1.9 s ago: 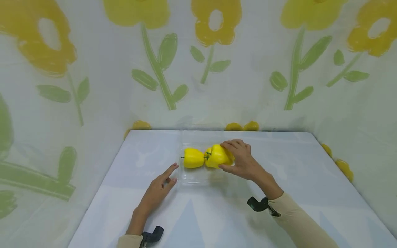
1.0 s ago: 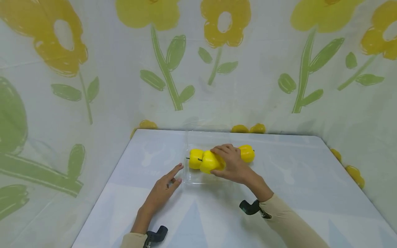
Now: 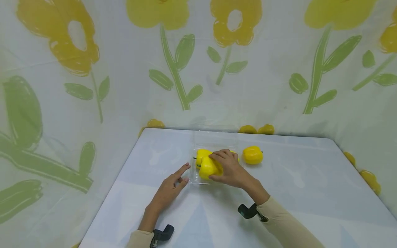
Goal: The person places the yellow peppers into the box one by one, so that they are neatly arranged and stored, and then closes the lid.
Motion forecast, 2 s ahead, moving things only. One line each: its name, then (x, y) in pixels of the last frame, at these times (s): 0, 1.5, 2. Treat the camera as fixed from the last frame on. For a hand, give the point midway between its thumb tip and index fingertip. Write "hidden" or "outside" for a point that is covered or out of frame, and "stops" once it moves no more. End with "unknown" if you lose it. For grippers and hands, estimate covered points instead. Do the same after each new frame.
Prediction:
right hand: (207, 168) (205, 172) (218, 165)

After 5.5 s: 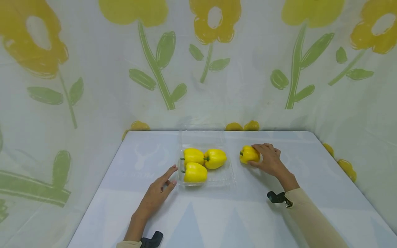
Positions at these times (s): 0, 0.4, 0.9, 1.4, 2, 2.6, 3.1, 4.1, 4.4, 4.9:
yellow bell pepper: (250, 155) (251, 156) (253, 156) (251, 155) (243, 158) (235, 161) (228, 162) (222, 168) stops
right hand: (250, 155) (251, 156) (252, 157) (250, 157) (243, 159) (234, 162) (227, 165) (220, 170) stops

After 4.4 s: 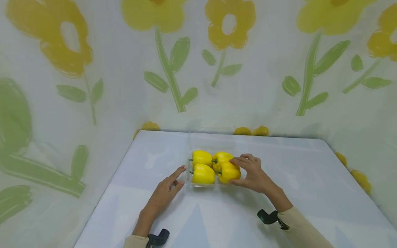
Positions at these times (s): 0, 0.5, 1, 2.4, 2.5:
right hand: (228, 173) (227, 174) (227, 174) (242, 158) (242, 158)

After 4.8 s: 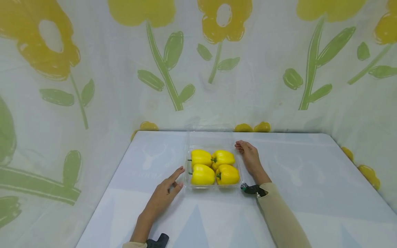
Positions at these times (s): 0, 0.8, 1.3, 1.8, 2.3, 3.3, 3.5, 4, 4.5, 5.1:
clear plastic box with hinged lid: (213, 164) (213, 164) (213, 163) (213, 162) (213, 154) (213, 157) (213, 158) stops

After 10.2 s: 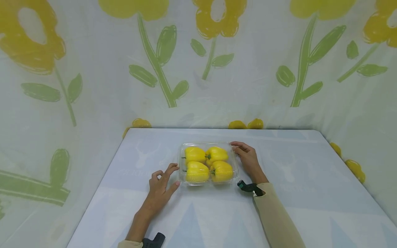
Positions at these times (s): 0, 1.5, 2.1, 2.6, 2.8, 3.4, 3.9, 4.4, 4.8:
right hand: (231, 145) (236, 165) (236, 174) (237, 180) (236, 180) (236, 182) (236, 180) (239, 169) (237, 169)

